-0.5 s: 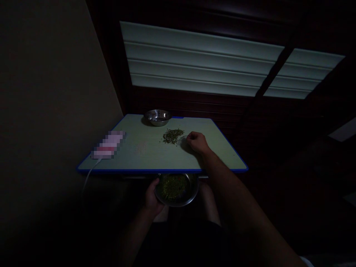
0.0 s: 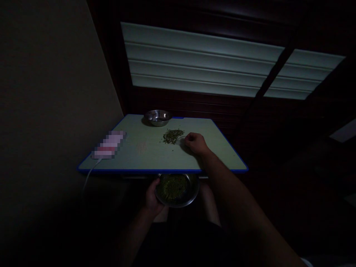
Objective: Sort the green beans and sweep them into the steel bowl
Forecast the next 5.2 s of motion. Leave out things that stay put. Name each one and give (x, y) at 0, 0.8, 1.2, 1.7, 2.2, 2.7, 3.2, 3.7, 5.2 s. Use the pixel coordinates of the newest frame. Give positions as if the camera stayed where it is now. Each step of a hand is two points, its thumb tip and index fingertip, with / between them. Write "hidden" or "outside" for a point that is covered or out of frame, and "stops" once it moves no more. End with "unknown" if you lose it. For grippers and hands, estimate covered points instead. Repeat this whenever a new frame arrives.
clear plastic scraper: (182, 141) (180, 139) (180, 140) (178, 143) (181, 142) (177, 145) (174, 150) (181, 140) (180, 140)
right hand: (185, 141)/(185, 142) (184, 141)/(183, 141) (184, 141)/(184, 142) (182, 143)/(183, 143) (185, 142)/(185, 143) (181, 144)/(182, 145) (179, 149)/(181, 149) (185, 141)/(185, 143) (185, 140)/(183, 140)

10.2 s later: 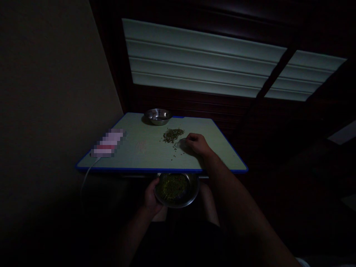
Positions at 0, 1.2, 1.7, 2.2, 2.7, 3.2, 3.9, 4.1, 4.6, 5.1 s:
clear plastic scraper: (182, 142) (179, 144) (181, 142) (178, 144) (178, 142) (179, 142) (177, 145) (176, 145) (174, 147) (174, 152)
right hand: (187, 141)/(187, 143) (185, 143)/(185, 145) (186, 142)/(185, 144) (182, 143)/(183, 145) (183, 141)/(183, 142) (183, 142)/(182, 143) (185, 144)/(183, 144) (184, 144)/(182, 144) (180, 146)/(179, 146) (180, 152)/(180, 152)

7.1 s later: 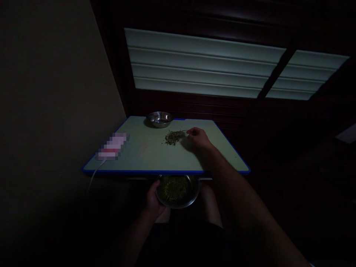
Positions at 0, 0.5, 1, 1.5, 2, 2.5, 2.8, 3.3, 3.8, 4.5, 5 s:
clear plastic scraper: (184, 135) (186, 140) (182, 141) (179, 144) (179, 145) (177, 147) (173, 148) (168, 147) (159, 146) (156, 144) (185, 134)
right hand: (188, 137)/(187, 134) (190, 139)/(189, 139) (186, 142)/(186, 141) (183, 144)/(183, 145) (182, 147)/(182, 148) (181, 151)/(182, 153) (178, 150)/(179, 152) (172, 150)/(175, 150) (162, 152)/(165, 150) (159, 143)/(162, 147) (189, 137)/(190, 134)

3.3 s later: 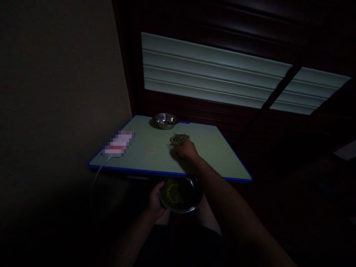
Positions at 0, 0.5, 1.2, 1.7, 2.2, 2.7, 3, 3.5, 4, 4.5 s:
clear plastic scraper: (172, 148) (163, 147) (160, 145) (190, 137) (187, 142) stops
right hand: (176, 152)/(178, 152) (165, 153)/(169, 151) (164, 144)/(166, 148) (193, 140)/(195, 138) (191, 143)/(190, 143) (189, 143)/(188, 143) stops

